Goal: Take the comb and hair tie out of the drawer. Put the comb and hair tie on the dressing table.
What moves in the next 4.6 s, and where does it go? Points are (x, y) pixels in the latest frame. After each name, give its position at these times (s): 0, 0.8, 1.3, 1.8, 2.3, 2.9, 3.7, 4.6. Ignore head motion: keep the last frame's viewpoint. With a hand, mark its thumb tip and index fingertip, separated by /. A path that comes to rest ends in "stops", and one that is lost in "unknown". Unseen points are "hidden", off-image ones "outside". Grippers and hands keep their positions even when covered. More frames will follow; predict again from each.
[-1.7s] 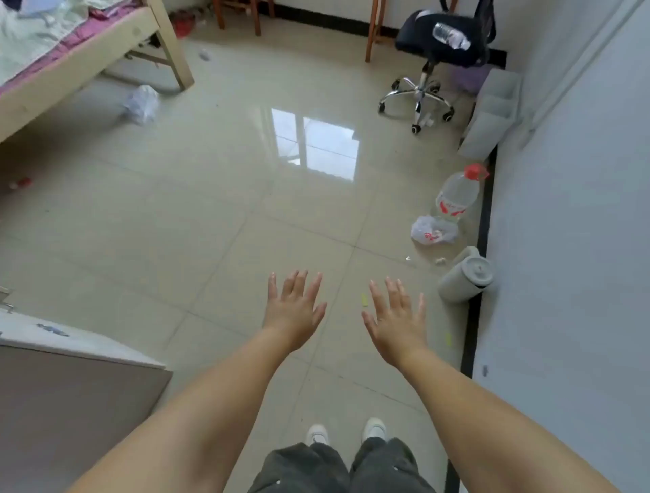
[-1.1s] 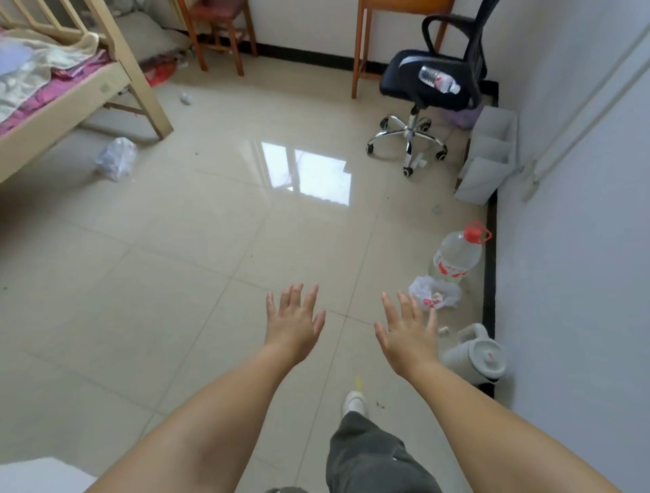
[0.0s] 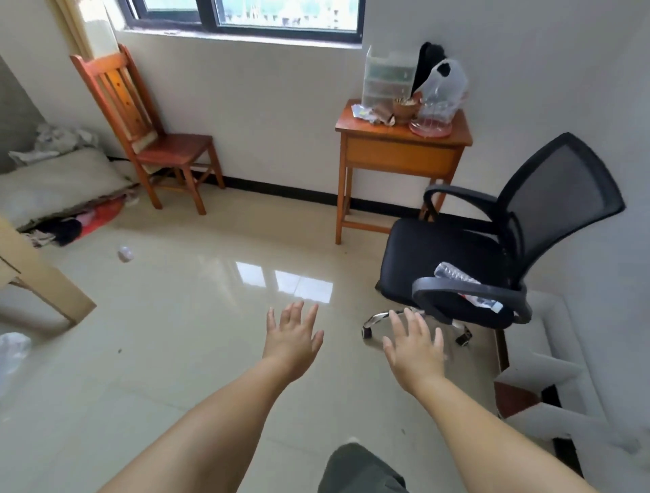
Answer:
teal wide-tooth comb: hidden hidden hidden hidden (384, 80) (383, 86) (389, 91) (279, 92)
teal tail comb: hidden hidden hidden hidden (378, 85) (379, 89) hidden (272, 88)
grey and yellow hair tie: hidden hidden hidden hidden (393, 69) (393, 69) (395, 78) (303, 71)
left hand: (319, 327)/(311, 299) (339, 130)/(337, 121) (362, 80)/(361, 71) (368, 68)/(374, 67) (369, 67)/(375, 65) (379, 78)/(382, 81) (379, 84)/(381, 81) (270, 95)/(269, 96)
right hand: (388, 336)/(394, 311) (375, 140)/(382, 131) (385, 94)/(391, 92) (388, 82)/(386, 78) (386, 92)/(384, 86) (397, 81)/(392, 81) (395, 82)/(397, 83) (299, 69)/(299, 69)

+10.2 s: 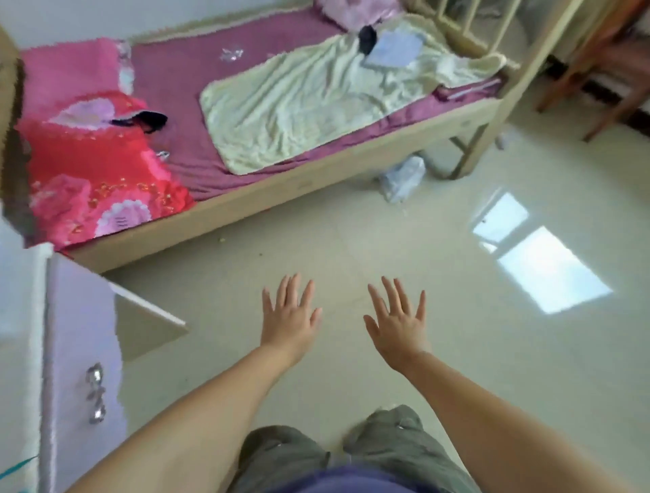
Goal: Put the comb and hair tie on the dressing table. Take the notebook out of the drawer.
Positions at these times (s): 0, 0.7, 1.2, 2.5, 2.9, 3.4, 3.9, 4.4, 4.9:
left hand: (318, 305)/(310, 278) outside outside outside outside outside outside outside outside
right hand: (366, 314)/(373, 283) outside outside outside outside outside outside outside outside

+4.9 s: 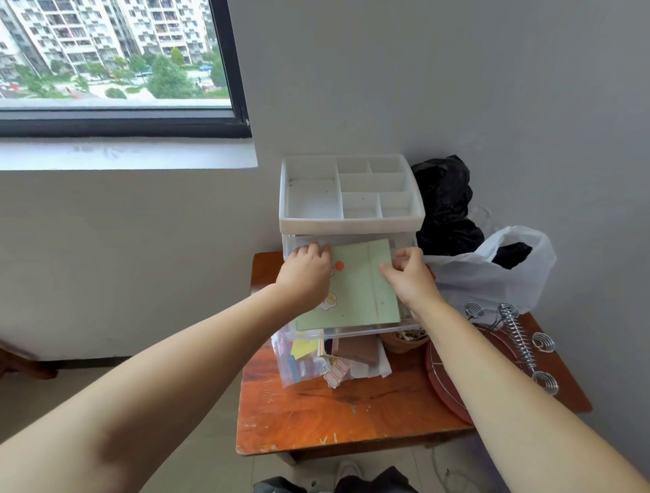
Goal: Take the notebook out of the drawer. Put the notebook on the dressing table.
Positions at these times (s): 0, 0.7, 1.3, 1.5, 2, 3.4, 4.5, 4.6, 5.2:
clear plastic drawer: (351, 295) (351, 295) (351, 295) (355, 275) (354, 243) hidden hidden hidden hidden
green cartoon notebook: (350, 286) (387, 288) (382, 384) (388, 365) (374, 308) hidden hidden hidden hidden
left hand: (319, 268)/(323, 243) (324, 289)/(321, 264) (308, 329)/(323, 323) (307, 312)/(323, 306) (312, 252)/(314, 244) unknown
right hand: (382, 262)/(393, 254) (430, 257)/(419, 267) (420, 336)/(408, 328) (421, 313)/(409, 305) (392, 260)/(388, 244) unknown

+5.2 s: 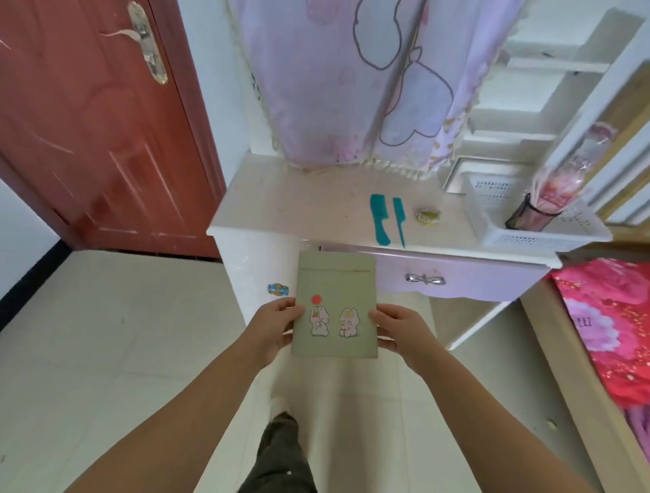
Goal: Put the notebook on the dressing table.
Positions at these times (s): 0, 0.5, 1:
green cartoon notebook: (335, 304) (328, 207) (331, 210)
left hand: (303, 308)/(311, 305) (305, 206)/(310, 203) (308, 210)/(310, 207)
right hand: (370, 315)/(361, 313) (349, 215)/(346, 216) (352, 215)/(354, 215)

